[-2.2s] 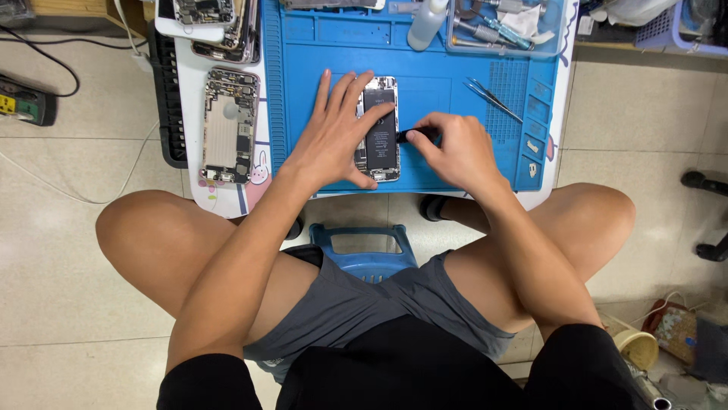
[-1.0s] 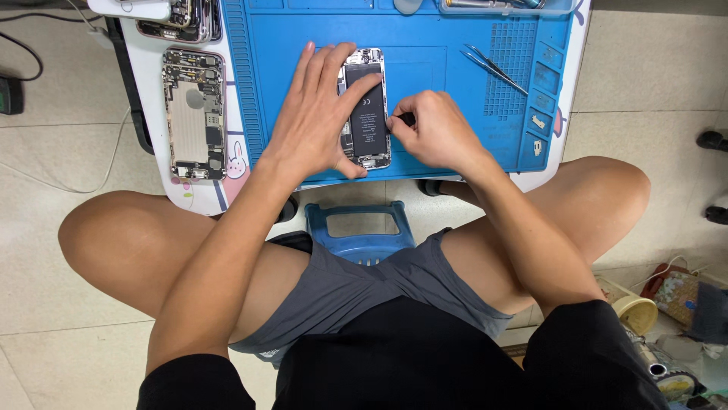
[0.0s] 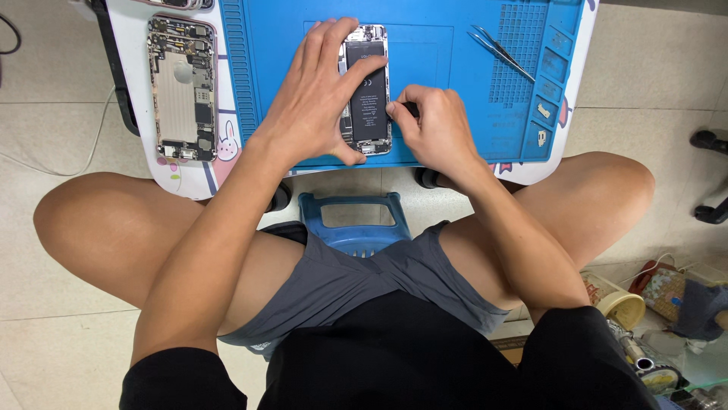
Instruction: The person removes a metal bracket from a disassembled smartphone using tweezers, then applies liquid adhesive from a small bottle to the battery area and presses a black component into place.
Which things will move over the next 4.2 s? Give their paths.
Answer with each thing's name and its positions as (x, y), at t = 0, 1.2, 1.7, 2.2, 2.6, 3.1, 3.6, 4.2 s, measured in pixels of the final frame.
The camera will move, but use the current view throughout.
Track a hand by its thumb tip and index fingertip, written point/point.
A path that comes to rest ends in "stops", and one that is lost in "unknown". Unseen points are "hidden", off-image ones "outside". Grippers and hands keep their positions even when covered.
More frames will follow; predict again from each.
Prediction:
thin black pry card: (406, 109) (396, 111) (395, 122) (395, 129) (400, 130) (405, 131) (398, 131) (397, 127)
right hand: (391, 105)/(399, 121) (398, 100)/(403, 112) (395, 119)/(405, 124) (399, 124)/(404, 142) (394, 126)/(408, 137) (397, 127)/(400, 141) (405, 124)/(414, 140) (406, 121)/(410, 132)

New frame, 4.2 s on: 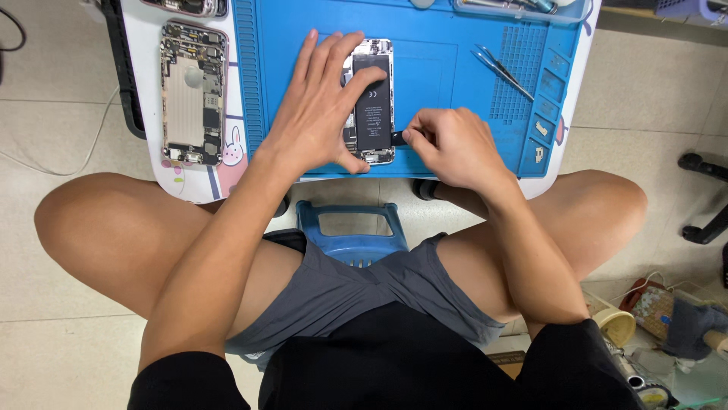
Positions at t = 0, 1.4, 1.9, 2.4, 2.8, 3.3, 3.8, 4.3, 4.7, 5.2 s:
opened smartphone with black battery: (371, 101) (353, 121) (358, 125) stops
thin black pry card: (400, 138) (391, 82) (395, 89) stops
small squeeze bottle with blue nozzle: (422, 3) outside (459, 111) (460, 120) (455, 119) (455, 119) (456, 121) (455, 121) (455, 122) (468, 114)
left hand: (364, 171)/(378, 73) (385, 85)/(381, 80) (396, 83)/(396, 76) stops
right hand: (409, 132)/(413, 144) outside (445, 124)/(463, 93) (441, 123)/(449, 106) (436, 120)/(444, 107) (435, 121)/(443, 107) (434, 122)/(444, 109) (433, 121)/(445, 110) (434, 120)/(444, 110) (451, 113)/(455, 104)

